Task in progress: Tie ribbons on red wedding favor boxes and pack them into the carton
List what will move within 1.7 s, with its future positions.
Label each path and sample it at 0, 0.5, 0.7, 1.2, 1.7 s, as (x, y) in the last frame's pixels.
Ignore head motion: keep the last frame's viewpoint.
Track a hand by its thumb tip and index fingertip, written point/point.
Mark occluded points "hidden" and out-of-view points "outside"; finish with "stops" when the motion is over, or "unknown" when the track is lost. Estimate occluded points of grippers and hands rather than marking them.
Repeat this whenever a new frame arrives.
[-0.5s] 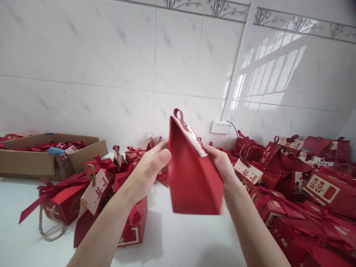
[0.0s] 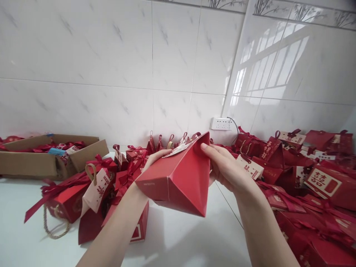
tall red favor box with bride-and-groom card: (179, 177) (187, 156) (195, 156) (340, 250) hidden
left hand: (171, 151)/(173, 155) (167, 149)/(170, 149) (178, 155)/(181, 149) (279, 209)/(266, 204) unknown
right hand: (198, 143)/(192, 155) (212, 139)/(202, 145) (220, 171)/(222, 151) outside unknown

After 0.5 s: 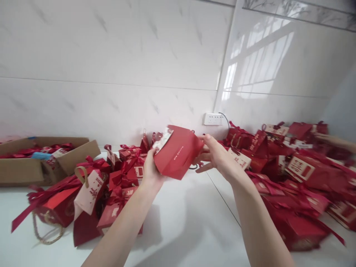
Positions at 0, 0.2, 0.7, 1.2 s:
tall red favor box with bride-and-groom card: (178, 152) (185, 152) (306, 223) hidden
left hand: (159, 147)/(162, 147) (169, 152)/(173, 146) (260, 194)/(250, 191) unknown
right hand: (200, 135)/(192, 141) (208, 165)/(211, 146) outside unknown

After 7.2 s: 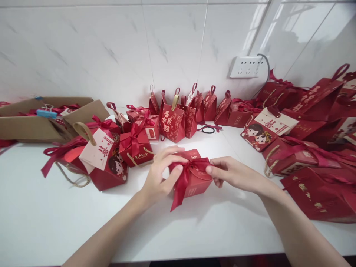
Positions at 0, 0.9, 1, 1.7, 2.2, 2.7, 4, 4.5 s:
left hand: (179, 165)/(186, 164) (184, 168)/(192, 166) (184, 168)/(192, 165) (184, 167)/(192, 166) (184, 169)/(192, 167) (173, 156)/(169, 154) (166, 159)/(161, 172) (170, 156)/(161, 170)
right hand: (202, 167)/(214, 179) (199, 216)/(196, 245) (207, 222)/(202, 239) (204, 189)/(198, 208) (211, 178)/(224, 198) (198, 158)/(209, 169) (204, 169)/(210, 171) (203, 155)/(214, 172)

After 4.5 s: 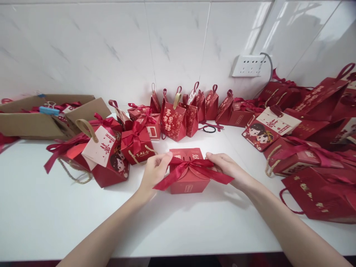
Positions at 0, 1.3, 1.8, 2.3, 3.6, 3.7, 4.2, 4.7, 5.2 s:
small red favor box with satin bow: (189, 171) (189, 174) (191, 174) (188, 174) (189, 167) (189, 160) (189, 156) (187, 157) (185, 160)
left hand: (171, 153)/(162, 167) (173, 155)/(165, 169) (173, 157)/(166, 172) (174, 157)/(164, 171) (177, 165)/(164, 179) (175, 161)/(165, 174) (171, 168)/(166, 174) (172, 154)/(167, 157) (186, 177)/(187, 177)
right hand: (204, 153)/(215, 170) (199, 166)/(206, 178) (202, 167)/(202, 177) (200, 163)/(208, 176) (198, 184)/(199, 141) (197, 178)/(202, 137) (195, 176)/(205, 137) (194, 175)/(202, 139) (191, 177)/(200, 141)

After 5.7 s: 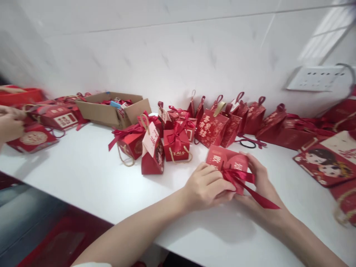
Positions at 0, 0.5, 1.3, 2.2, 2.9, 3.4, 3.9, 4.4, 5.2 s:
small red favor box with satin bow: (227, 170) (229, 170) (227, 168) (229, 166) (228, 169) (227, 166) (267, 156) (261, 167) hidden
left hand: (234, 188)/(233, 190) (230, 185)/(229, 186) (208, 159)/(204, 163) (215, 163)/(213, 167) (215, 164)/(214, 165) (200, 149)/(197, 159) (206, 152)/(199, 163) (235, 163)/(224, 162) unknown
right hand: (229, 189)/(246, 153) (230, 188)/(248, 154) (230, 189)/(248, 151) (232, 189)/(251, 152) (230, 190)/(248, 152) (231, 186)/(248, 150) (293, 157)/(249, 154) (256, 196)/(305, 150) unknown

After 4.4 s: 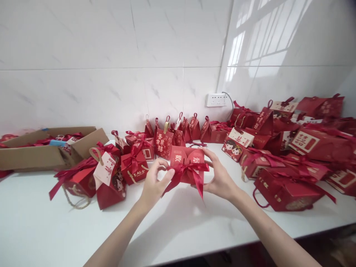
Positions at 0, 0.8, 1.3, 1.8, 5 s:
left hand: (171, 168)/(168, 170) outside unknown

